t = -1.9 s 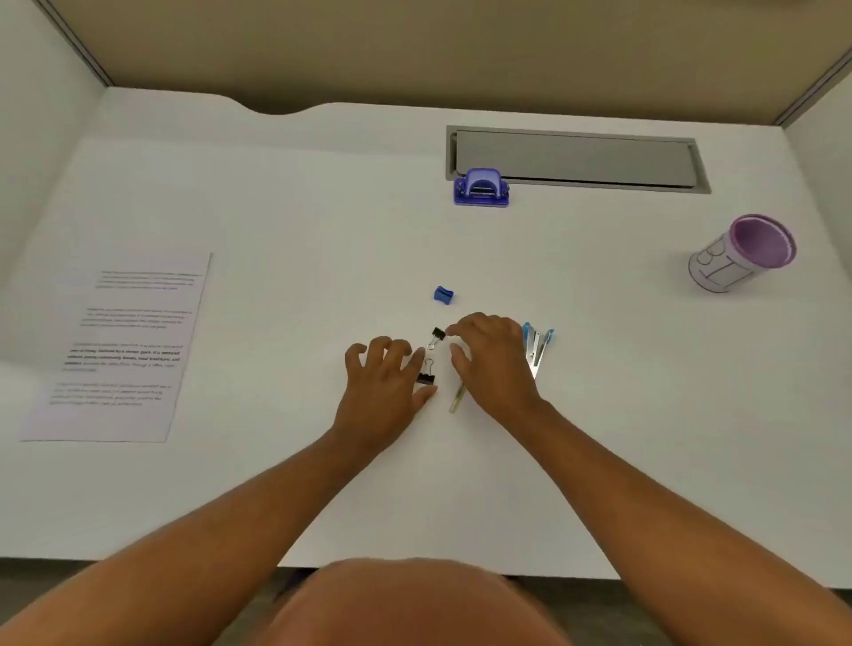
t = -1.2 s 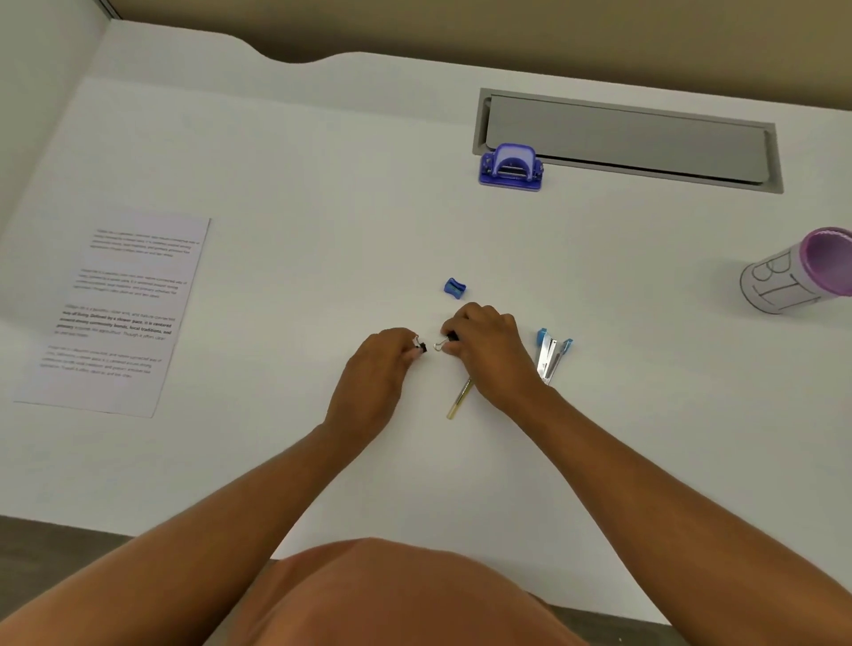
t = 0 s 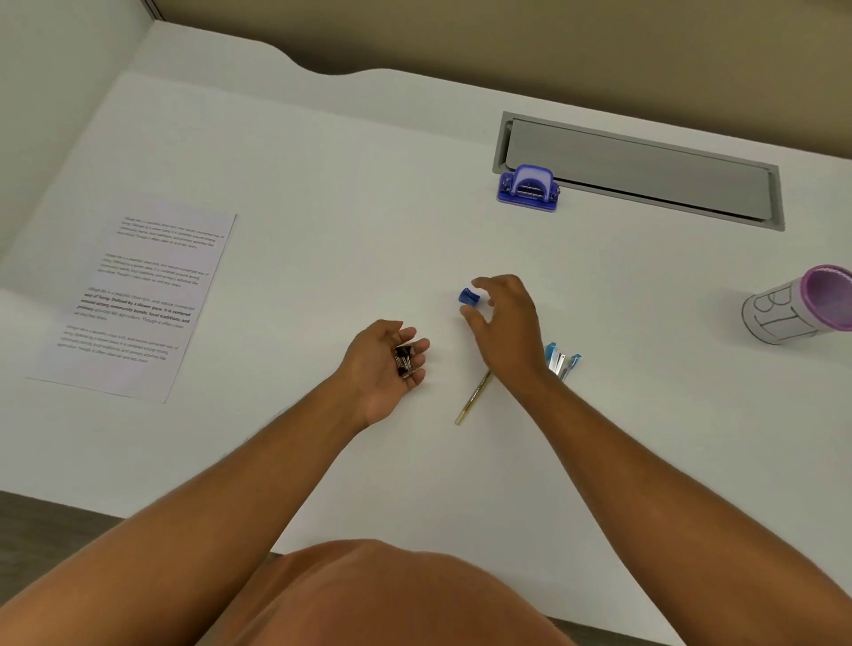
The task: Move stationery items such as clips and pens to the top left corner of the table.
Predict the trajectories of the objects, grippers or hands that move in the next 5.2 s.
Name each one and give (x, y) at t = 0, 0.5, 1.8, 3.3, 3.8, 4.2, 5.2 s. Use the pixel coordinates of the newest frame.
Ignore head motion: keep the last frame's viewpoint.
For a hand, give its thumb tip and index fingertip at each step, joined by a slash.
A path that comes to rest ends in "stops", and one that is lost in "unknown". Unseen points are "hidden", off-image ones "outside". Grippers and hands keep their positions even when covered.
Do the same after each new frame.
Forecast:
black binder clip: (402, 353) (349, 310) (154, 69) stops
black binder clip: (405, 366) hidden (166, 65) (173, 60) stops
blue pencil sharpener: (469, 297) (425, 304) (175, 41) stops
yellow pen: (481, 386) (481, 386) (481, 386) (481, 386) (481, 386) (481, 386) (427, 323)
silver and blue stapler: (559, 365) (559, 365) (559, 365) (559, 365) (559, 365) (559, 365) (502, 339)
left hand: (404, 331)/(417, 336) (353, 324)/(355, 306) (154, 70)/(150, 47) (179, 137)/(187, 106) (326, 286)/(321, 225) (459, 394)/(461, 336) (405, 337)/(388, 350)
right hand: (466, 307)/(473, 285) (426, 313)/(423, 300) (178, 44)/(178, 41) (239, 187)/(241, 154) (367, 307)/(386, 253) (479, 409)/(513, 367) (497, 363)/(503, 346)

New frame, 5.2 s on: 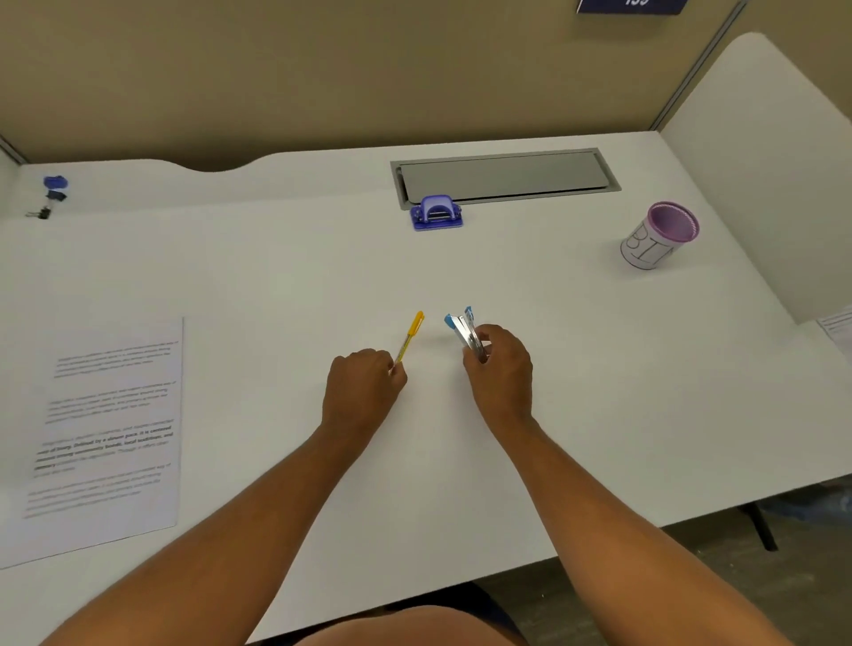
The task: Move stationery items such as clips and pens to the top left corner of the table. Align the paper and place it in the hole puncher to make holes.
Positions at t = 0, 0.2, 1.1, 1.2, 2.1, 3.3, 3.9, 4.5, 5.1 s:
yellow pen: (406, 342) (338, 322) (75, 220) (74, 211) (77, 198) stops
silver and blue stapler: (469, 334) (410, 316) (146, 235) (137, 223) (124, 185) (115, 190) stops
stack of printed paper: (100, 433) (100, 433) (100, 433) (100, 433) (100, 433) (100, 433) (97, 433) (94, 430) (122, 413)
left hand: (390, 363)/(379, 381) (319, 350)/(313, 371) (54, 233)/(63, 251) (54, 222)/(64, 240) (67, 210)/(67, 227) (145, 448)/(116, 402) (153, 453)/(127, 409) (151, 453)/(127, 408) (60, 439)/(31, 412)
right hand: (473, 354)/(473, 339) (413, 334)/(414, 321) (149, 249)/(149, 243) (140, 236)/(139, 233) (109, 194)/(130, 191) (142, 356)/(166, 311) (144, 359)/(163, 330) (143, 355)/(159, 338) (184, 358)/(183, 344)

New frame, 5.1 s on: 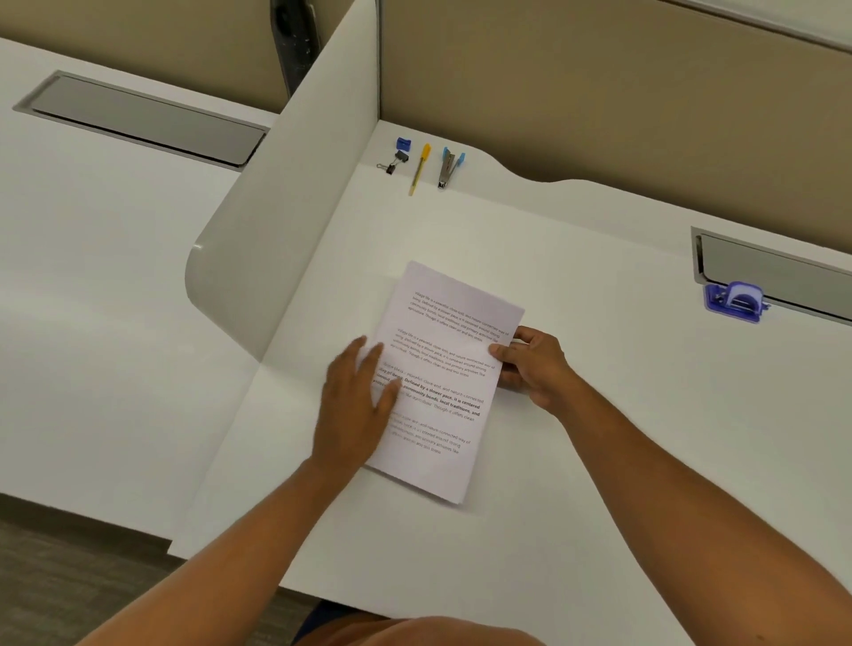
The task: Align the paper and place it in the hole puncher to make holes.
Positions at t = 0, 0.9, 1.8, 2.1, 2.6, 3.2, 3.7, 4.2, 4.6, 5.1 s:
stack of printed paper: (437, 380) (654, 413) (737, 403) (730, 387) (723, 375) (724, 366) (721, 362) (721, 354) (715, 350) (714, 347)
left hand: (393, 381)/(374, 346) (598, 446)/(596, 439) (682, 395)/(687, 387) (680, 372)/(683, 365) (671, 353)/(671, 343) (672, 346)/(668, 336) (668, 338)/(661, 330) (670, 330)/(660, 323) (663, 329)/(655, 319) (666, 320)/(662, 343)
right hand: (490, 351)/(491, 338) (748, 448)/(758, 435) outside outside/(849, 397) (837, 409)/(838, 399) (837, 402)/(836, 393) (836, 395)/(834, 388) (832, 385)/(831, 382) (822, 385)/(821, 383) (815, 385)/(829, 383)

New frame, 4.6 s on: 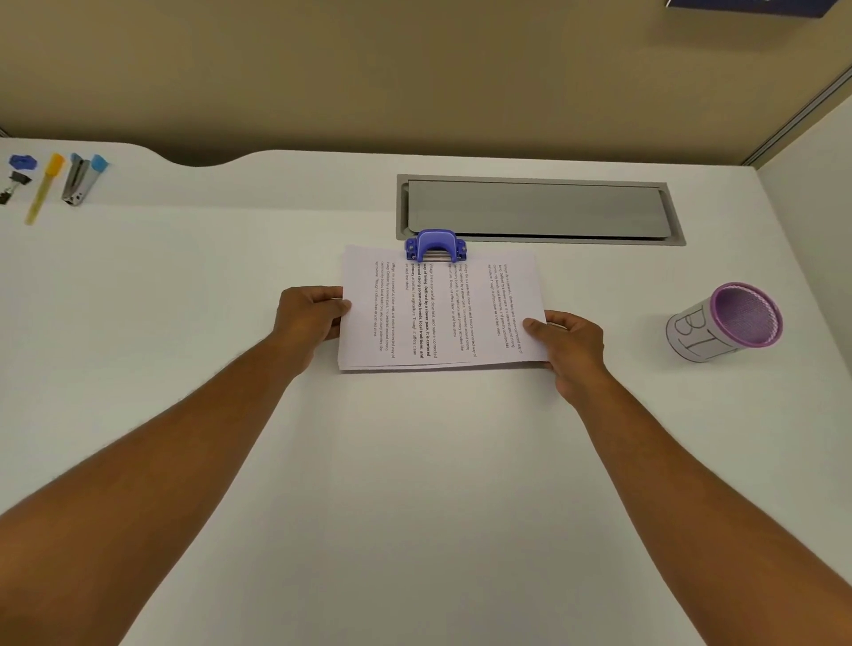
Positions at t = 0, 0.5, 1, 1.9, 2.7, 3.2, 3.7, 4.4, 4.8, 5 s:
stack of printed paper: (443, 308) (442, 305) (442, 305) (438, 305) (437, 307) (437, 307) (440, 310) (433, 369) (428, 400) (428, 410)
left hand: (347, 308)/(347, 296) (311, 304)/(343, 325) (434, 353)/(426, 338) (435, 361)/(416, 341) (436, 359)/(418, 342) (437, 360)/(416, 342) (438, 363)/(418, 345) (425, 434)/(412, 412) (415, 472)/(403, 441) (397, 476)/(387, 439)
right hand: (523, 324)/(532, 320) (521, 325)/(533, 320) (521, 325)/(535, 320) (410, 280)/(429, 229) (430, 269)/(426, 236) (437, 273)/(425, 231) (438, 282)/(428, 230) (522, 319)/(567, 294) (519, 393)/(510, 379) (514, 397)/(508, 382)

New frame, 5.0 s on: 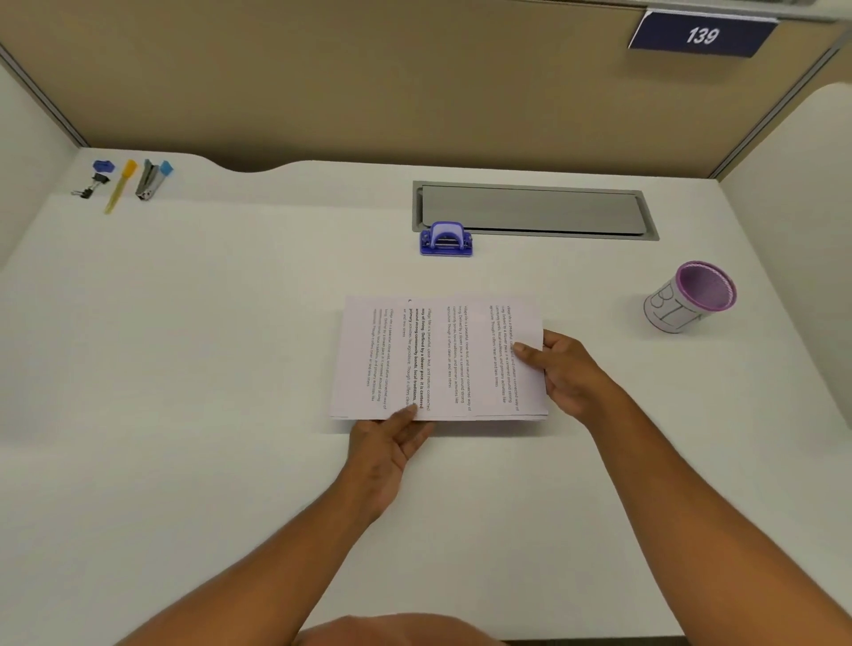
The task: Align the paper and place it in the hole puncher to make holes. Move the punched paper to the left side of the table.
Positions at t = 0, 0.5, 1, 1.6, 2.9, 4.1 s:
stack of printed paper: (441, 358) (449, 369) (462, 320) (463, 312) (209, 370) (93, 414)
left hand: (416, 408)/(406, 385) (357, 380)/(366, 369) (355, 339)/(361, 327) (351, 327)/(353, 313) (141, 475)/(147, 464) (6, 541)/(3, 544)
right hand: (513, 347)/(508, 337) (515, 357)/(510, 343) (547, 333)/(550, 312) (552, 323)/(558, 300) (262, 306)/(260, 280) (105, 338)/(102, 321)

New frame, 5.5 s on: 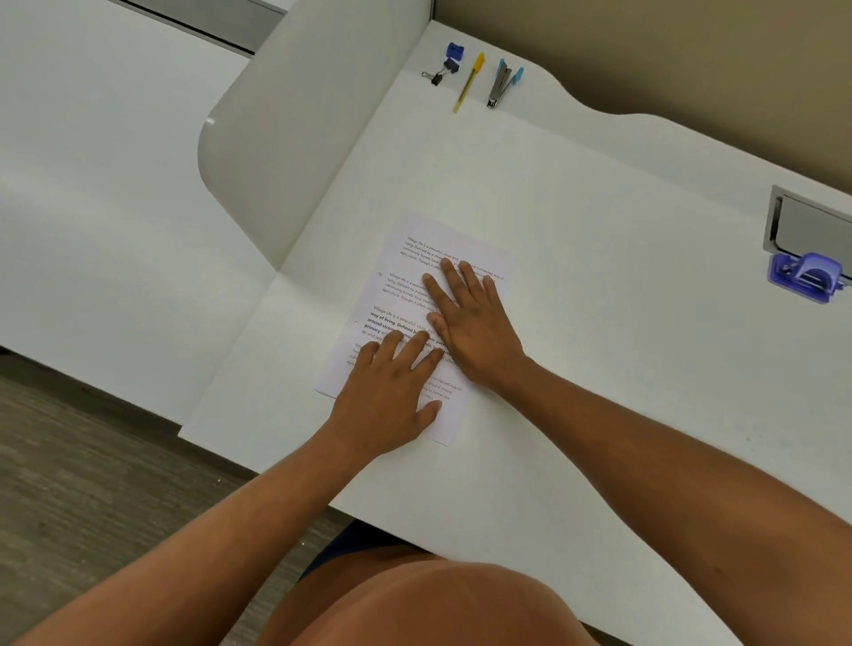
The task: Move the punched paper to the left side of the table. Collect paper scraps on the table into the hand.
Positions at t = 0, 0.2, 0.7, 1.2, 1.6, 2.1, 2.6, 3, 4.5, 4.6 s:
left hand: (441, 396)/(435, 345) (443, 396)/(437, 344) (588, 377)/(579, 313) (777, 454)/(778, 381) (759, 460)/(742, 391) (763, 472)/(753, 415) (753, 443)/(745, 384) (747, 471)/(741, 410) (711, 378)/(732, 391) (705, 374)/(730, 391)
right hand: (434, 312)/(432, 273) (434, 311)/(434, 272) (593, 338)/(622, 293) (789, 437)/(845, 404) outside (780, 467)/(784, 428) (782, 441)/(794, 401) (808, 491)/(835, 454) unknown

